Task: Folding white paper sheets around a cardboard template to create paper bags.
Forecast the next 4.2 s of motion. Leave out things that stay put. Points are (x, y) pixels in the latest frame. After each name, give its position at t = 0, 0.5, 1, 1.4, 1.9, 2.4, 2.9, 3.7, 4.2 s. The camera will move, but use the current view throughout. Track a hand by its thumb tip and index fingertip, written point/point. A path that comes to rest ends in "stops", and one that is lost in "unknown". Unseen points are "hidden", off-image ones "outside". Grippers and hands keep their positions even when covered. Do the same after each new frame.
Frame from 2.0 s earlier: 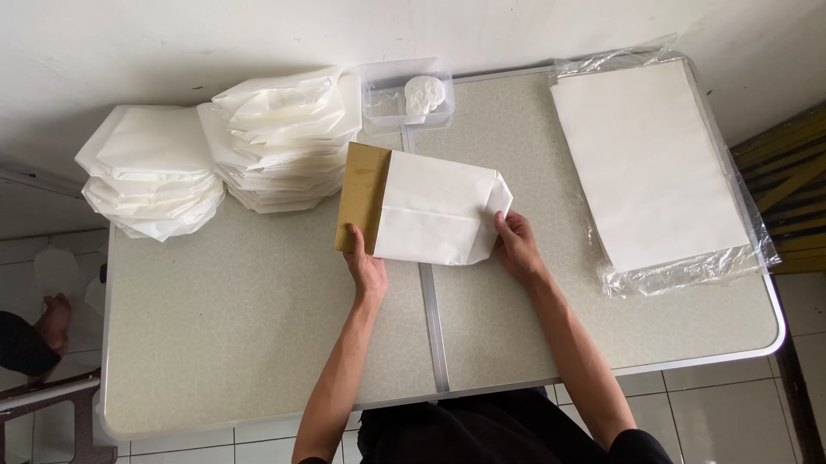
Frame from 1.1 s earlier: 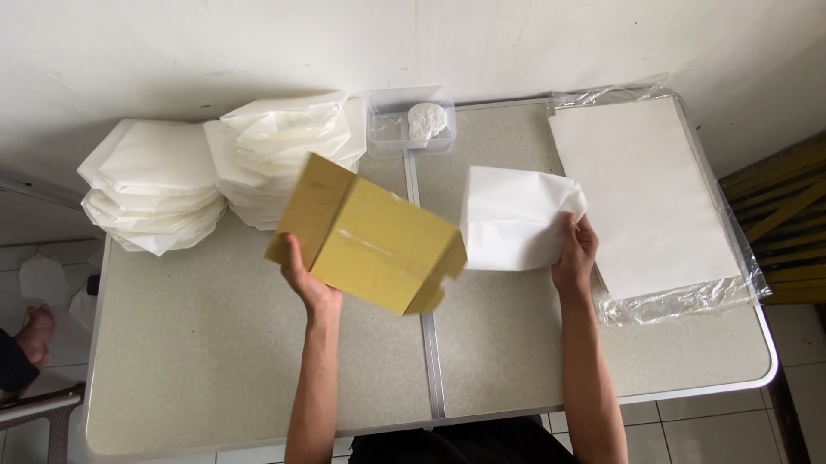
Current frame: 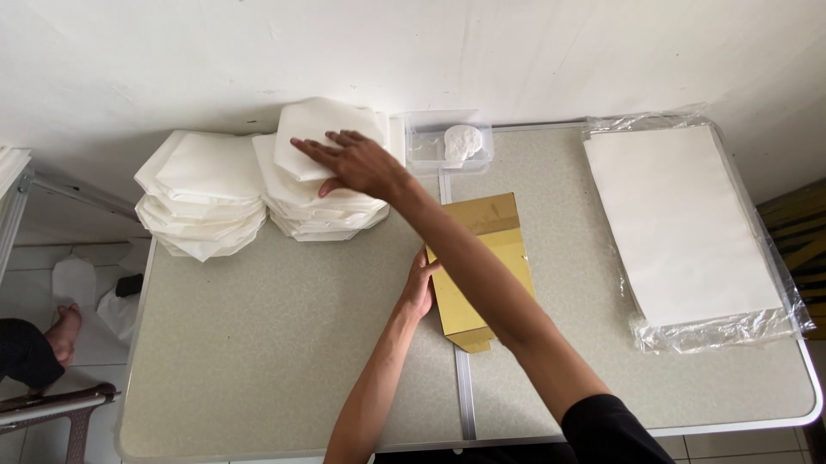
yellow cardboard template: (488, 258) (468, 265) (474, 257) (471, 254) (459, 257) (412, 261) (453, 255) (485, 266) (473, 257)
white paper sheet: (680, 222) (680, 222) (680, 222) (682, 227) (666, 223) (498, 249) (531, 235) (436, 317) (479, 341)
left hand: (459, 251)/(447, 230) (450, 249)/(446, 238) (444, 249)/(444, 247) (441, 245)/(441, 242) (429, 231)/(432, 237) (385, 242)/(405, 237) (428, 247)/(420, 242) (428, 251)/(425, 241) (443, 262)/(428, 235)
right hand: (317, 200)/(296, 142) (400, 175)/(393, 139) (593, 208)/(621, 176) (608, 219)/(616, 197) (621, 208)/(626, 185) (469, 301)/(453, 292) (530, 245)/(497, 242) (524, 245)/(527, 236) (509, 249)/(516, 227)

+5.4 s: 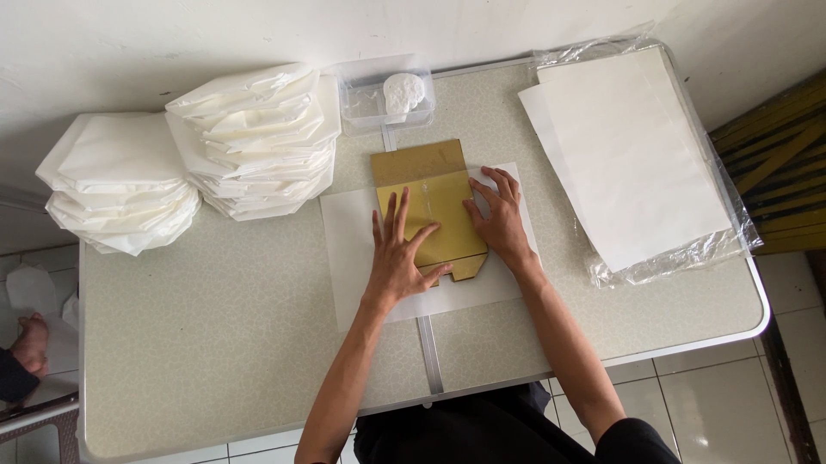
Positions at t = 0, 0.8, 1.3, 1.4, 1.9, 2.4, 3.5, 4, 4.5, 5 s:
yellow cardboard template: (430, 210) (422, 203) (421, 203) (418, 203) (404, 201) (405, 203) (409, 202) (398, 194) stops
white paper sheet: (435, 299) (429, 289) (424, 290) (423, 291) (421, 288) (421, 290) (423, 290) (424, 289) (425, 289) (459, 256)
left hand: (454, 268)/(440, 228) (417, 226)/(415, 201) (407, 224)/(415, 207) (408, 223)/(414, 209) (407, 224)/(384, 195) (406, 224)/(388, 196) (423, 231)/(397, 194) (453, 196)/(458, 169) stops
right hand: (467, 202)/(470, 179) (489, 200)/(502, 169) (476, 192)/(467, 180) (470, 197)/(455, 179) (444, 220)/(428, 195) (436, 223)/(426, 194) (432, 228)/(427, 193) (460, 198)/(473, 147) (456, 205)/(468, 135) (469, 269)/(480, 182)

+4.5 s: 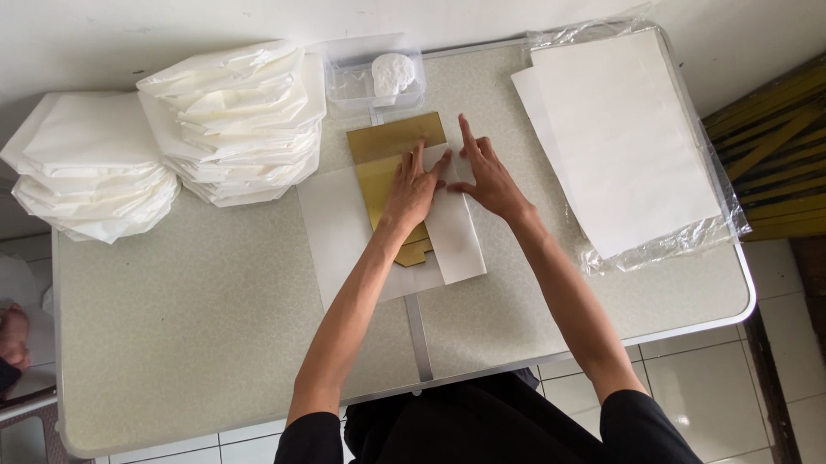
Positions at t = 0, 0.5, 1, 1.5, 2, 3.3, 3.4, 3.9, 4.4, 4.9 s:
yellow cardboard template: (385, 182) (386, 183) (384, 181) (394, 181) (397, 183) stops
white paper sheet: (416, 277) (451, 243) (451, 239) (445, 224) (446, 226) (448, 244) stops
left hand: (443, 182)/(448, 153) (441, 180)/(450, 155) (443, 188)/(438, 171) (439, 242)/(425, 201) (438, 239)/(423, 195) stops
right hand: (448, 191)/(460, 118) (461, 256)/(472, 167) (480, 260)/(478, 197) (433, 150)/(429, 120) (391, 132)/(409, 82) (427, 173)/(416, 167) (427, 173)/(414, 166) (429, 174)/(411, 158) (431, 171)/(406, 158) (428, 174)/(407, 167)

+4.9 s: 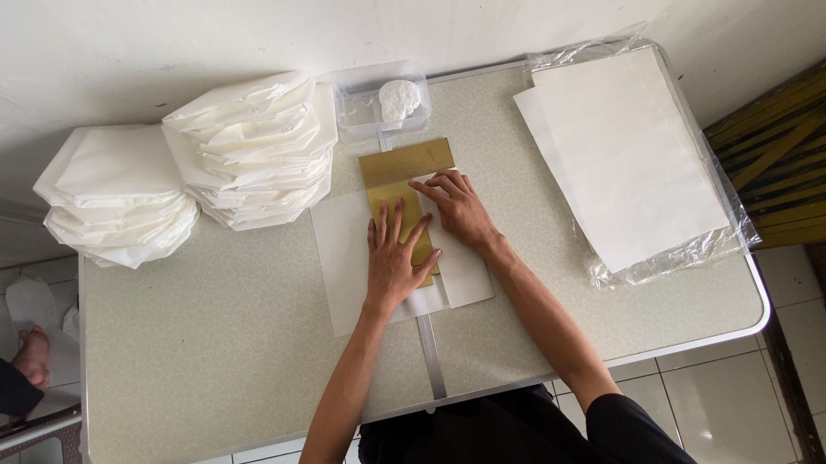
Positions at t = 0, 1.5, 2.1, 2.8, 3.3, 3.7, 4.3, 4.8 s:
white paper sheet: (456, 260) (456, 257) (453, 252) (453, 251) (455, 253) (450, 248) (453, 252) (453, 244)
left hand: (442, 252)/(431, 217) (442, 249)/(430, 215) (439, 249)/(428, 220) (436, 246)/(428, 219) (436, 248)/(426, 220) (436, 247)/(426, 220) (439, 248)/(414, 224) (433, 257)/(428, 236)
right hand: (434, 193)/(413, 186) (432, 189)/(424, 192) (439, 188)/(423, 192) (442, 188)/(424, 197) (443, 188)/(423, 198) (441, 188)/(420, 190) (441, 190)/(423, 207) (442, 184)/(426, 189)

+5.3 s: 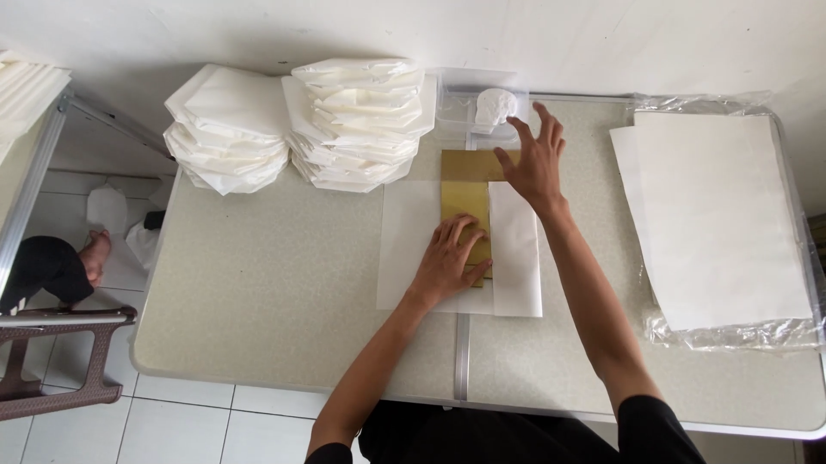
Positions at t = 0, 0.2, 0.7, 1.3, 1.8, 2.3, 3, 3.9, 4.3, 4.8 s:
left hand: (491, 262)/(483, 238) (490, 260)/(483, 238) (489, 261)/(485, 239) (488, 256)/(485, 239) (487, 257)/(485, 239) (488, 257)/(486, 239) (486, 247)/(472, 220) stops
right hand: (499, 151)/(510, 123) (491, 147)/(503, 119) (503, 160)/(498, 147) (505, 218)/(493, 211) (499, 223)/(493, 206) (501, 226)/(489, 208) (507, 221)/(494, 218) (511, 221)/(490, 219) (515, 220)/(491, 225) (512, 220)/(489, 232)

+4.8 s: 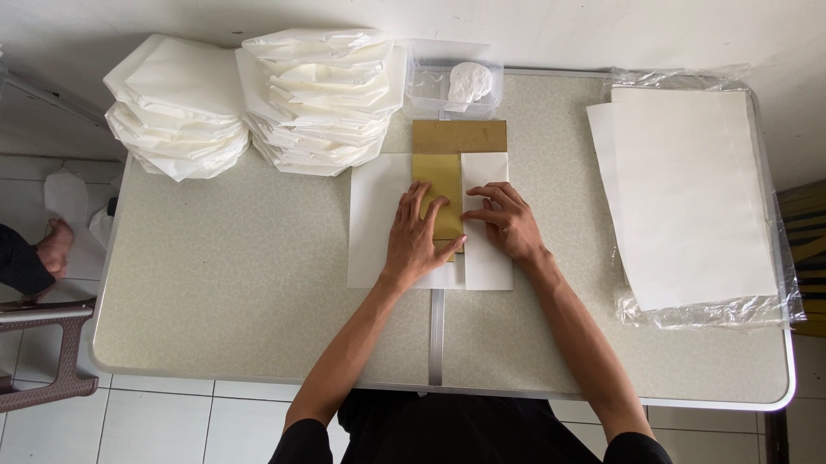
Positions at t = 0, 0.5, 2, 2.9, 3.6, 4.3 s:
right hand: (486, 201)/(462, 214) (483, 155)/(485, 122) (482, 176)/(472, 156) (493, 224)/(473, 210) (509, 221)/(468, 217) (499, 222)/(467, 218)

